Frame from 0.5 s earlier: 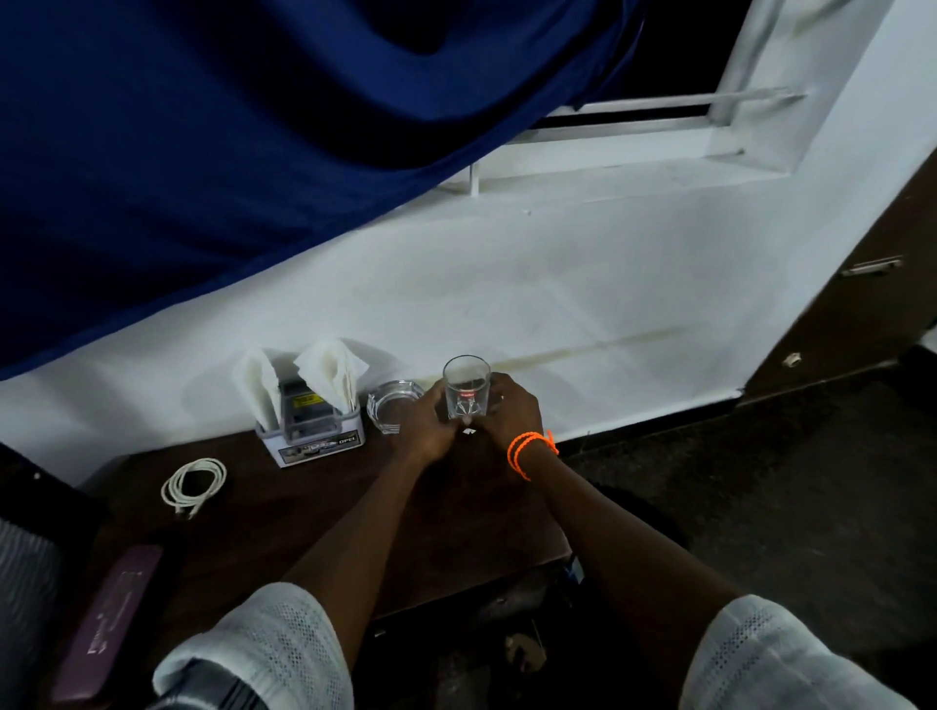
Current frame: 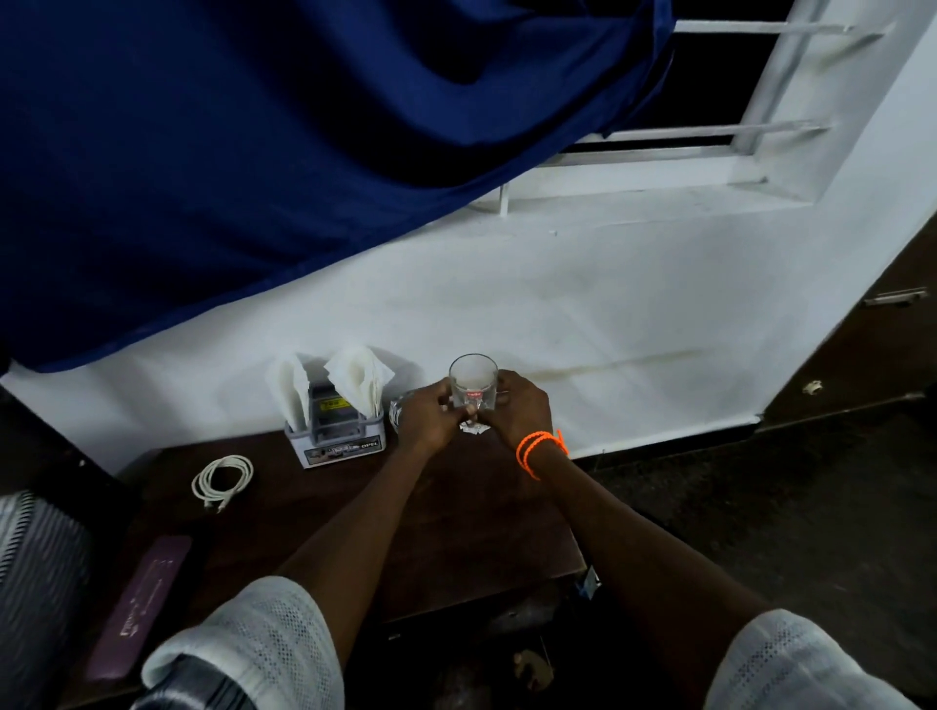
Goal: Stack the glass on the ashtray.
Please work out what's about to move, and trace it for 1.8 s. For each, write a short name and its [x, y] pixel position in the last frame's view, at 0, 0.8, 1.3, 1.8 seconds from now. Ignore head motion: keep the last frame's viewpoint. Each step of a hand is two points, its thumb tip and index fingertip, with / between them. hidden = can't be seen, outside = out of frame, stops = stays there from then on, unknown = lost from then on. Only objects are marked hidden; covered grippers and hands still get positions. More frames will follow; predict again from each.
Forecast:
clear drinking glass: [473, 385] [413, 380] stops
left hand: [472, 412]/[460, 391] [400, 396]/[392, 400] [396, 402]/[396, 394] [375, 370]/[369, 342]
right hand: [468, 417]/[486, 389] [407, 413]/[424, 382] [413, 418]/[427, 388] [404, 393]/[432, 345]

